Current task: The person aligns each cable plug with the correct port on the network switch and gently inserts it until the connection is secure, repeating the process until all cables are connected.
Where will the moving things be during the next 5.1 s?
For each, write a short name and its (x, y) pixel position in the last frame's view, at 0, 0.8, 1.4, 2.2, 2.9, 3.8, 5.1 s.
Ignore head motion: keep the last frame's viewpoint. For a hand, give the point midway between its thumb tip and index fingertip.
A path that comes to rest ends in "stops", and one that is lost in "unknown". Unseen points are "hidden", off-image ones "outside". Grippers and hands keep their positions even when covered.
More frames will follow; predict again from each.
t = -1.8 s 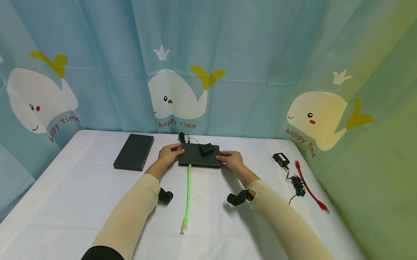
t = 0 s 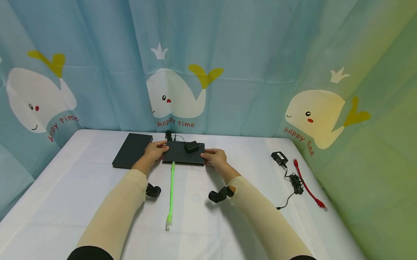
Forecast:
black network switch with green cable and power adapter attached: (184, 153) (182, 153) (182, 153) (182, 152) (182, 152) (182, 152) (168, 150)
black network switch with empty ports: (132, 150) (132, 150) (134, 151) (131, 158) (127, 177) (119, 205) (119, 205)
left hand: (175, 144) (164, 138) (132, 145) (130, 152) (125, 171) (115, 197) (115, 197)
right hand: (210, 152) (208, 152) (208, 152) (209, 151) (209, 152) (209, 151) (195, 149)

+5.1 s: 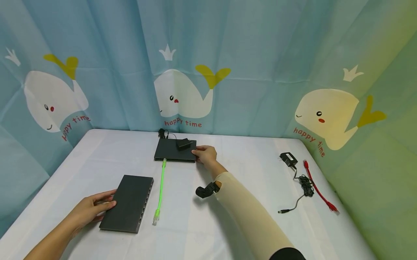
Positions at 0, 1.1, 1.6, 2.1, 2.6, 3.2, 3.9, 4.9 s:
right hand: (202, 149) (196, 170) (176, 183) (163, 187) (154, 190) (155, 191) (155, 191) (159, 190)

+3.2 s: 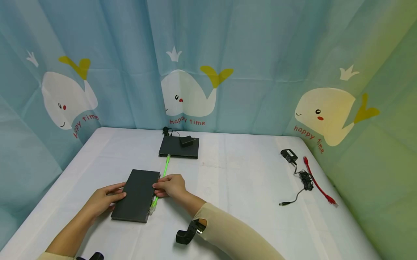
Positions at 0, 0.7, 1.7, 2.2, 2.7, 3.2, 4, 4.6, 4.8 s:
black network switch with empty ports: (136, 195) (136, 195) (140, 195) (154, 196) (167, 196) (181, 195) (200, 196) (211, 196) (215, 196)
left hand: (133, 188) (134, 187) (136, 187) (150, 188) (164, 189) (177, 190) (194, 191) (205, 191) (208, 191)
right hand: (162, 184) (162, 184) (166, 184) (179, 183) (192, 183) (205, 184) (222, 185) (233, 185) (236, 185)

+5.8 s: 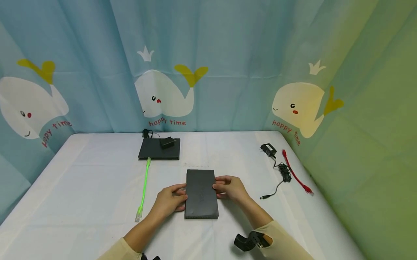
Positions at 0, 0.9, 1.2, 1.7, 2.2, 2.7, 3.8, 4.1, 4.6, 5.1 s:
black network switch with empty ports: (201, 194) (202, 183) (203, 176) (203, 168) (203, 169) (203, 169) (208, 171) stops
left hand: (195, 192) (197, 184) (198, 176) (199, 169) (200, 174) (200, 174) (202, 170) (202, 170) (198, 175) (199, 176)
right hand: (222, 184) (222, 180) (222, 172) (223, 166) (223, 151) (220, 151) (224, 148) (219, 151) stops

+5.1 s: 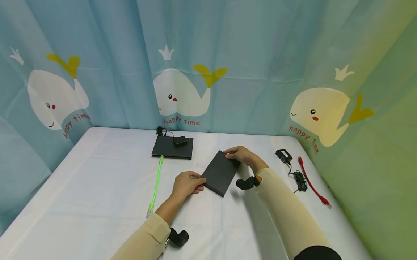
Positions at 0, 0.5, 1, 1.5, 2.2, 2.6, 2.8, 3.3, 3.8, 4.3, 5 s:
black network switch with empty ports: (220, 173) (220, 173) (221, 172) (220, 174) (222, 169) (225, 163) (226, 159) (227, 153) (227, 150) (225, 151) (220, 150)
left hand: (211, 178) (209, 173) (208, 165) (209, 165) (212, 164) (215, 158) (216, 155) (218, 149) (217, 146) (215, 148) (210, 148)
right hand: (233, 154) (238, 157) (245, 165) (247, 172) (249, 171) (251, 163) (252, 160) (253, 154) (252, 150) (250, 151) (246, 151)

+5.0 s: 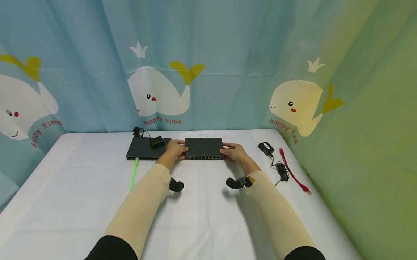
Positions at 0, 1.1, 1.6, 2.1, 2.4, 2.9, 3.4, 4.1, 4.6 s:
black network switch with green cable and power adapter attached: (149, 148) (145, 148) (142, 147) stops
black network switch with empty ports: (204, 148) (201, 148) (197, 148) stops
left hand: (194, 146) (190, 146) (187, 146) stops
right hand: (229, 147) (225, 147) (222, 147) (219, 146) (219, 146) (219, 148) (238, 157) (265, 193) (270, 201)

